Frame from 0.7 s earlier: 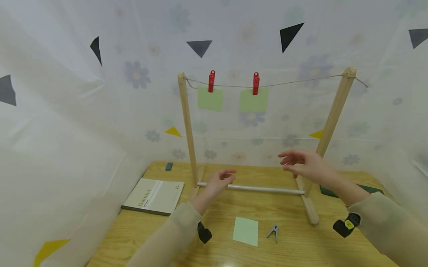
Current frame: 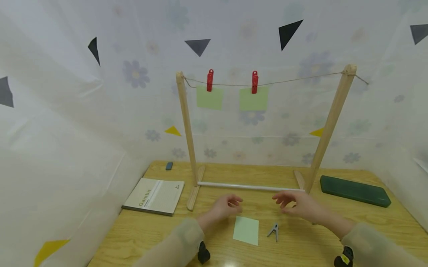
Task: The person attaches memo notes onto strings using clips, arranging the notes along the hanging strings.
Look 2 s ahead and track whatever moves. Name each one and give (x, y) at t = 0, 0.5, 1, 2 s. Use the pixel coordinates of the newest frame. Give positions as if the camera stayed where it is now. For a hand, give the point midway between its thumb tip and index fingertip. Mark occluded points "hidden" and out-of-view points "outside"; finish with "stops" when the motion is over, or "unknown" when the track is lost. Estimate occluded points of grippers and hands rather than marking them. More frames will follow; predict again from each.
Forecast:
light green memo note: (246, 231) (246, 231) (246, 230) (274, 176)
gray clothespin clip: (274, 231) (274, 231) (275, 231) (306, 149)
left hand: (244, 206) (245, 221) (244, 224) (264, 174)
right hand: (277, 205) (274, 229) (273, 238) (306, 148)

